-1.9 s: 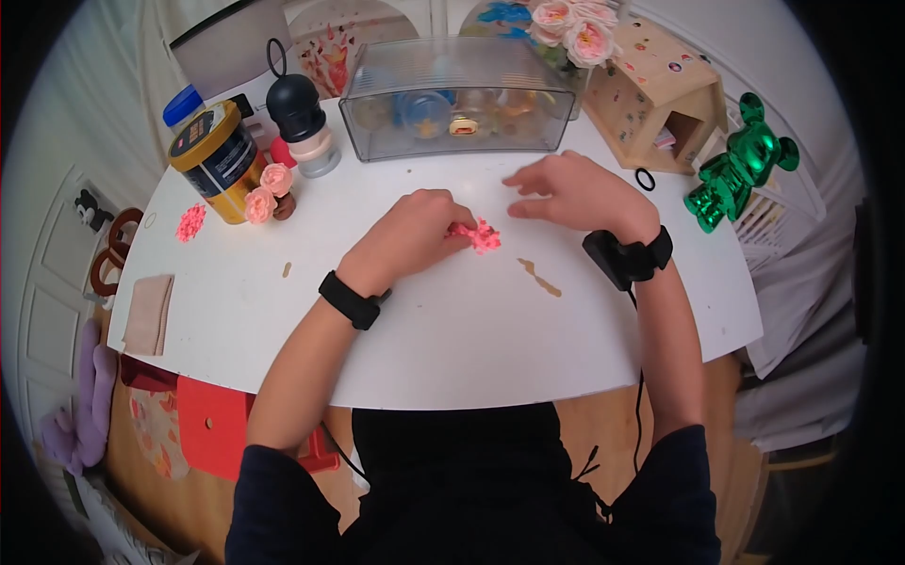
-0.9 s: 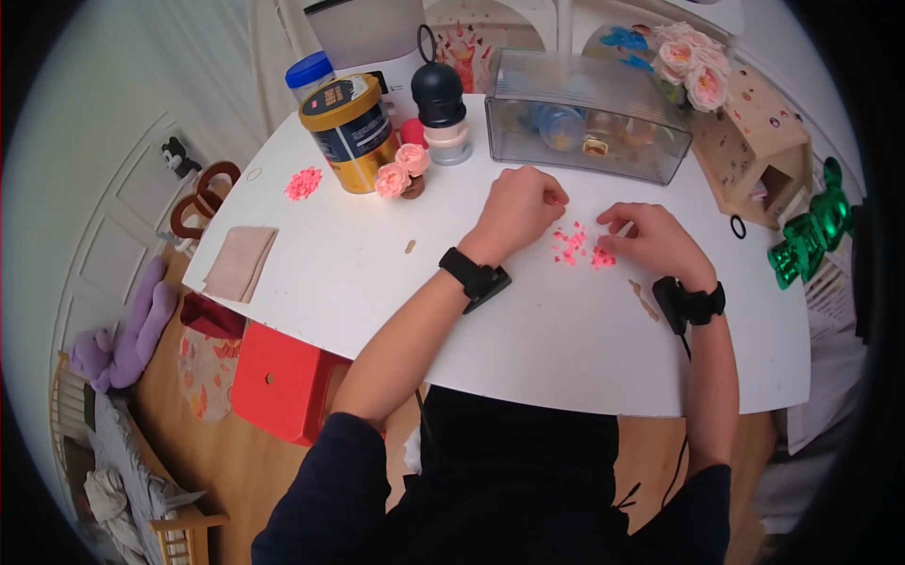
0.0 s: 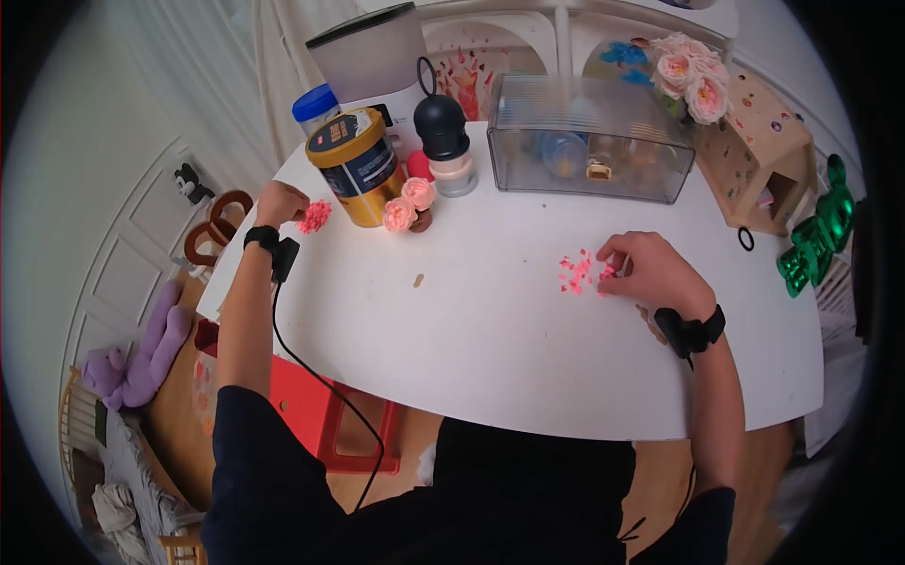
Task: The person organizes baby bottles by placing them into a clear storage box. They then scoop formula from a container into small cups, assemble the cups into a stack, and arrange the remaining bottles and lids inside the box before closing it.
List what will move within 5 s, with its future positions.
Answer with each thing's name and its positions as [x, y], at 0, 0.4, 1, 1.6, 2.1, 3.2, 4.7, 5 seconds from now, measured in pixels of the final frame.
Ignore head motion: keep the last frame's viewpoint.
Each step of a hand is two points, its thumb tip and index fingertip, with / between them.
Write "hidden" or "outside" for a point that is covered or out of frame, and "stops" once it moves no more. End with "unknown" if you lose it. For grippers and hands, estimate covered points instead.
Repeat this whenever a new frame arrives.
small pink confetti pieces: [584, 271] [584, 273] [591, 277] [591, 277] [598, 283] [592, 288] stops
left hand: [304, 201]/[304, 202] [300, 204]/[289, 205] [293, 192]/[279, 205] [549, 269]/[552, 255] [595, 256]/[586, 247] [582, 268]/[582, 263] [302, 205]/[300, 205] [299, 206]/[302, 202]
right hand: [607, 286]/[608, 263] [609, 284]/[610, 268] [612, 267]/[620, 267] [634, 248]/[638, 249] [630, 255]/[634, 252] [633, 258]/[635, 256] [619, 261]/[625, 256] [617, 261]/[623, 257]

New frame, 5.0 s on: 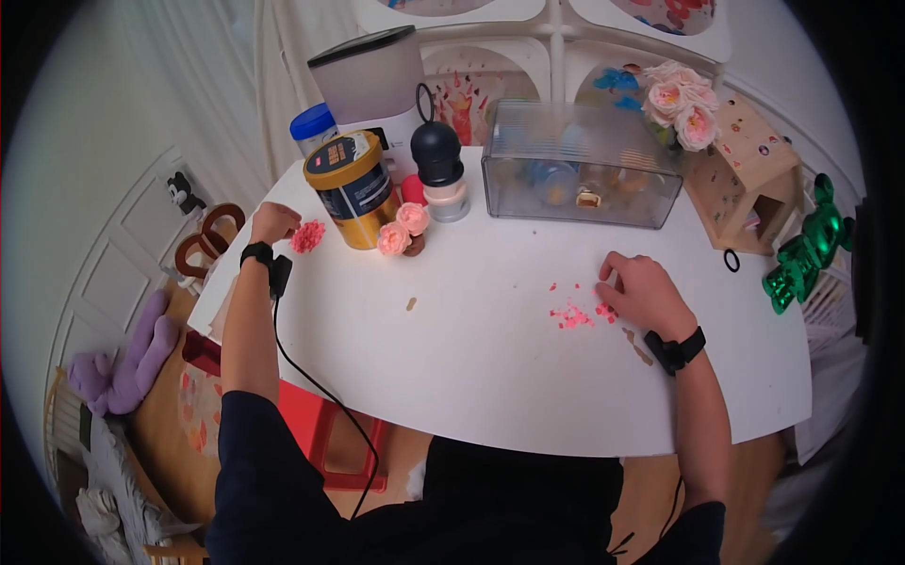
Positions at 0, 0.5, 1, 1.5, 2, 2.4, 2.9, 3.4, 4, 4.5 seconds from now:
left hand: [294, 225]/[296, 221] [293, 222]/[295, 217] [286, 204]/[280, 223] [481, 267]/[466, 277] [563, 281]/[576, 279] [566, 279]/[583, 285] [567, 280]/[590, 287] [576, 307]/[595, 310] [583, 318]/[590, 301] [588, 331]/[577, 310]
right hand: [605, 287]/[610, 282] [604, 289]/[609, 283] [604, 288]/[608, 284] [607, 289]/[606, 286] [605, 281]/[604, 283] [611, 279]/[610, 278] [615, 278]/[612, 281] [634, 264]/[626, 262] [635, 262]/[636, 265] [634, 262]/[636, 265]

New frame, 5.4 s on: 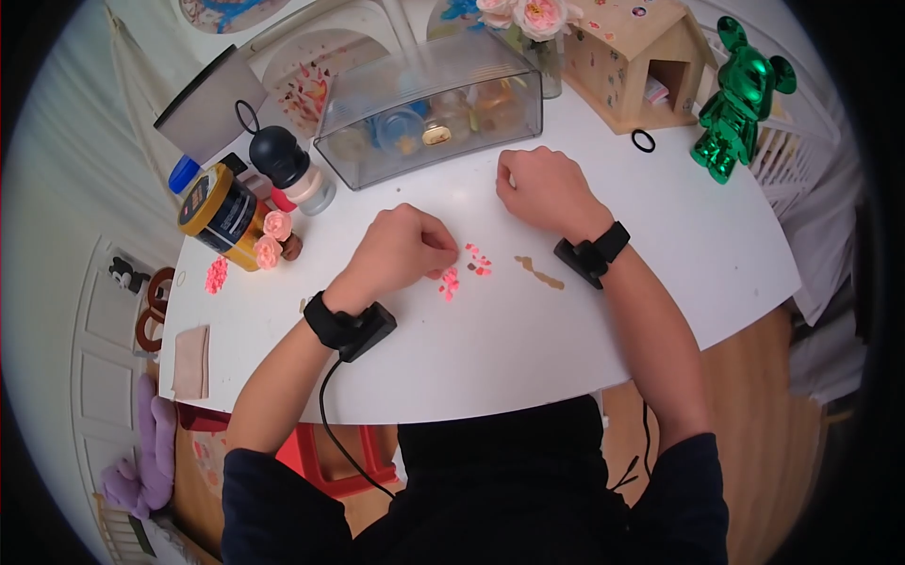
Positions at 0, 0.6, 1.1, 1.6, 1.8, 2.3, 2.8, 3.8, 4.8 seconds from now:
small pink confetti pieces: [460, 271] [459, 271] [455, 270] [455, 270] [455, 270] [455, 270] [455, 270] [467, 267] [473, 257]
left hand: [446, 259]/[445, 258] [440, 251]/[437, 253] [327, 281]/[330, 281] [204, 264]/[200, 268] [206, 261]/[201, 266] [201, 270]/[203, 265] [334, 292]/[319, 276] [449, 295]/[442, 283] [431, 225]/[444, 230]

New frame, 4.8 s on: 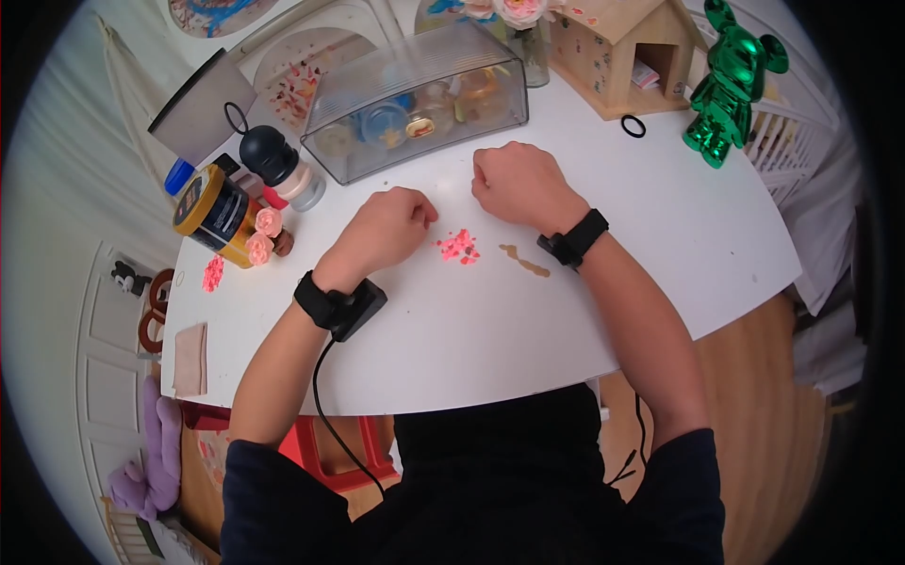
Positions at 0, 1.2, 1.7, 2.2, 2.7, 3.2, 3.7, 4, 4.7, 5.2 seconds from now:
left hand: [415, 217]/[429, 221] [465, 244]/[458, 233] [461, 248]/[470, 234] [460, 253]/[465, 246] [376, 242]/[380, 235] [189, 265]/[192, 265] [201, 264]/[202, 264] [202, 263]/[199, 267] [209, 261]/[222, 255] [212, 262]/[222, 259]

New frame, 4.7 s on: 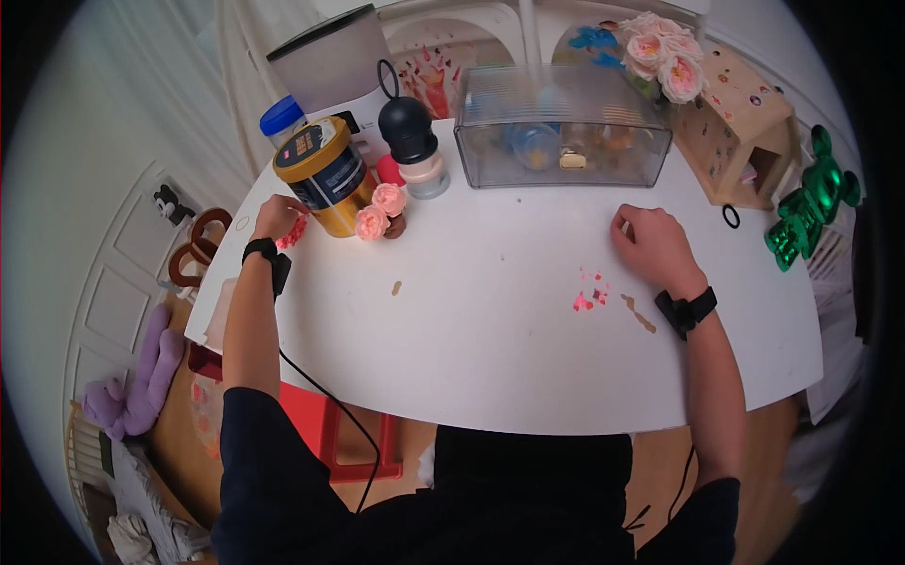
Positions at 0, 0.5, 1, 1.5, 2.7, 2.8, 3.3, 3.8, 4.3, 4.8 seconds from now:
small pink confetti pieces: [590, 294] [590, 294] [590, 294] [589, 294] [595, 290] [598, 291] [602, 294] [607, 291] [612, 297] [611, 299]
left hand: [288, 216]/[304, 214] [291, 218]/[303, 218] [304, 264]/[306, 258] [572, 305]/[566, 275] [582, 262]/[594, 262] [587, 265]/[599, 269] [597, 274]/[608, 275] [617, 307]/[607, 280] [604, 298]/[606, 291] [599, 298]/[604, 293]

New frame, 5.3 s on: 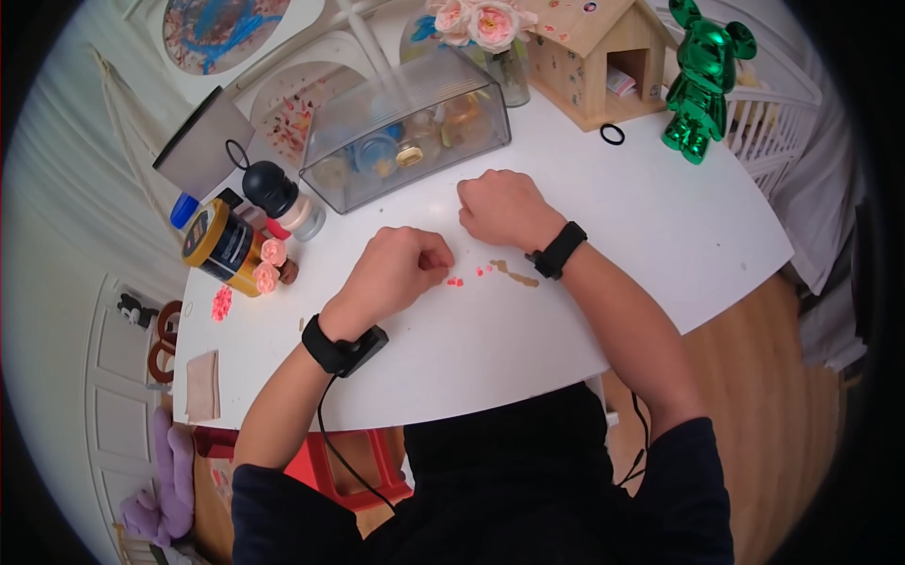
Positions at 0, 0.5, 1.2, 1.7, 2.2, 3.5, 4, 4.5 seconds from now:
small pink confetti pieces: [461, 280] [465, 279] [480, 270] [479, 271] [480, 271] [488, 272] [487, 276] [467, 281]
left hand: [440, 272]/[443, 264] [449, 285]/[456, 275] [463, 269]/[468, 259] [461, 271]/[468, 263] [458, 272]/[462, 262] [479, 282]/[491, 264] [468, 277]/[477, 269] [392, 268]/[396, 261]

